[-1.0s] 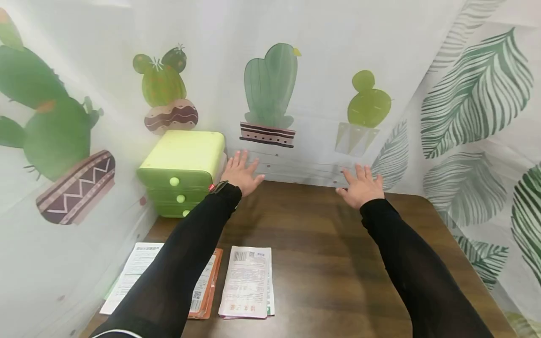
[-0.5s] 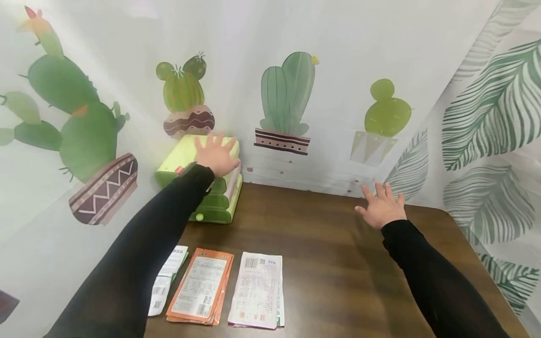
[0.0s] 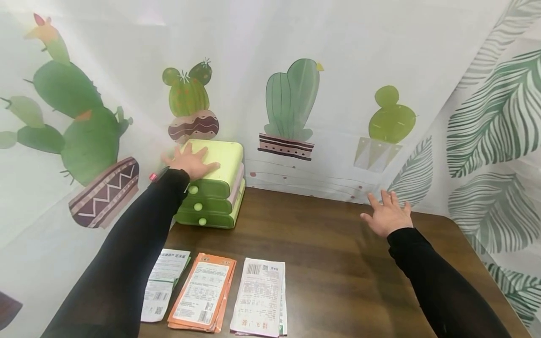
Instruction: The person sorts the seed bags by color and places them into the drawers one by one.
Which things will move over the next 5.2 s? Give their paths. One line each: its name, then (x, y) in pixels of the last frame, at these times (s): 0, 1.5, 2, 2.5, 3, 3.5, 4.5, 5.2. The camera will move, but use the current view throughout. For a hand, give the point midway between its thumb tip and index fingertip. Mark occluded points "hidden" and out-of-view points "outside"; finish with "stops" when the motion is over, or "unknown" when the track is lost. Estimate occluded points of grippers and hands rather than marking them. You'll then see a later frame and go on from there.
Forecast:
green mini drawer cabinet: (210, 180) (233, 183) (253, 184) (282, 187) (304, 191) (312, 191) (327, 191) (324, 190)
green drawer with round knob: (203, 189) (228, 194) (247, 196) (281, 201) (305, 203) (313, 203) (327, 201) (324, 201)
left hand: (208, 155) (234, 160) (254, 163) (286, 167) (309, 170) unknown

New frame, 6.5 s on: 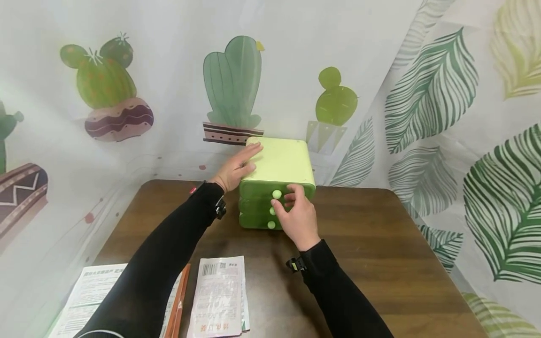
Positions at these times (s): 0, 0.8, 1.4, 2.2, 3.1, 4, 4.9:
green drawer with round knob: (276, 192) (276, 191) (276, 192) (277, 195) (277, 198) (277, 202) (278, 204)
right hand: (277, 194) (269, 193) (270, 195) (271, 202) (271, 209) (272, 216) (272, 222)

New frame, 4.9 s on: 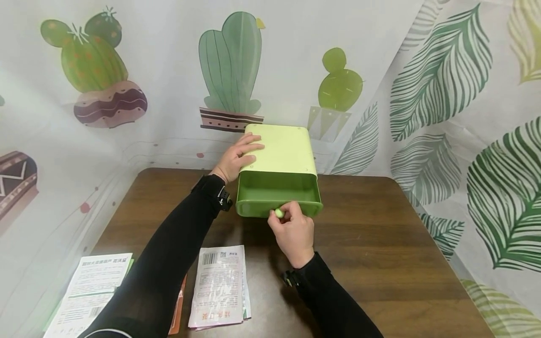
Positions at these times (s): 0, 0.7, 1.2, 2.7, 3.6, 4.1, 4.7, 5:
pink illustrated seed bag: (217, 284) (217, 284) (217, 284) (217, 284) (217, 284) (215, 283) (223, 275) (242, 277)
left hand: (256, 151) (256, 151) (256, 152) (255, 152) (213, 233) (231, 299) (238, 302) (245, 303)
right hand: (273, 214) (274, 221) (274, 226) (273, 231) (238, 266) (234, 287) (246, 283) (254, 295)

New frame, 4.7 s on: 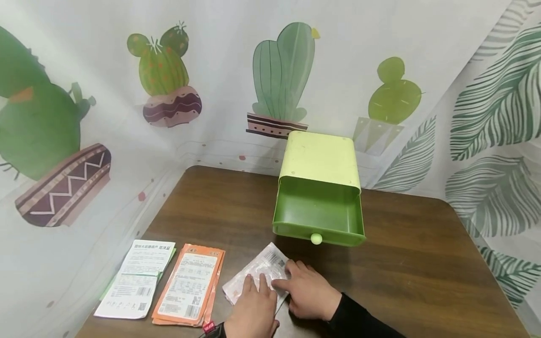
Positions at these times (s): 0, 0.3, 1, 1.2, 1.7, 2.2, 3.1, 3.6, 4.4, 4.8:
pink illustrated seed bag: (258, 277) (276, 282) (280, 283) (280, 285) (284, 288) (280, 289) (279, 294) (286, 289) (322, 236) (322, 194)
left hand: (269, 306) (276, 309) (280, 308) (274, 312) (264, 307) (257, 262) (261, 271) (268, 263) (246, 199) (242, 195)
right hand: (279, 289) (286, 302) (290, 306) (292, 315) (298, 310) (299, 285) (290, 278) (299, 300) (353, 231) (344, 195)

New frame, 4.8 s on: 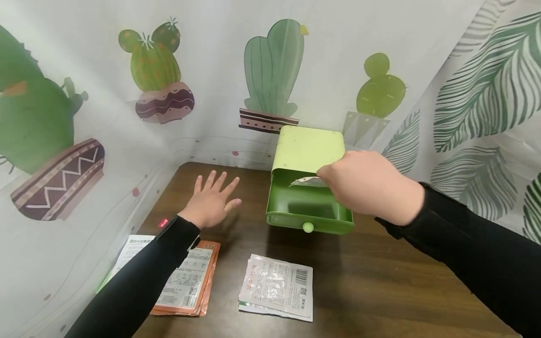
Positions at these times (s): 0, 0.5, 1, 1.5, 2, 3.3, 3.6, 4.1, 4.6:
pink illustrated seed bag: (311, 182) (300, 185) (300, 186) (300, 195) (302, 195) (307, 195) stops
right hand: (332, 183) (313, 193) (304, 203) (296, 206) (300, 200) (269, 293) (275, 296) (280, 304) (284, 303)

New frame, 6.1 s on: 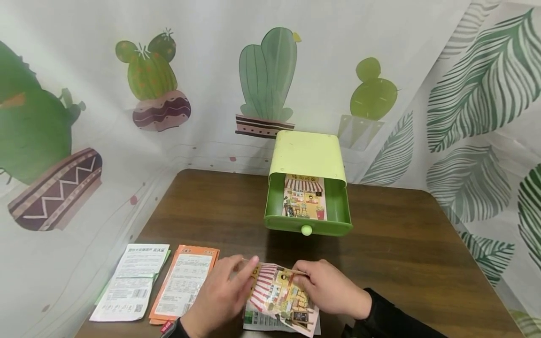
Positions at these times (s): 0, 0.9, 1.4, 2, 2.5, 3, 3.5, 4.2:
pink illustrated seed bag: (284, 296) (279, 301) (285, 301) (299, 285) (322, 275) (328, 189) (306, 201) (303, 192)
left hand: (252, 270) (251, 292) (257, 303) (252, 289) (247, 255) (235, 215) unknown
right hand: (286, 281) (281, 286) (296, 305) (338, 299) (367, 285) (372, 206) (337, 195) (322, 206)

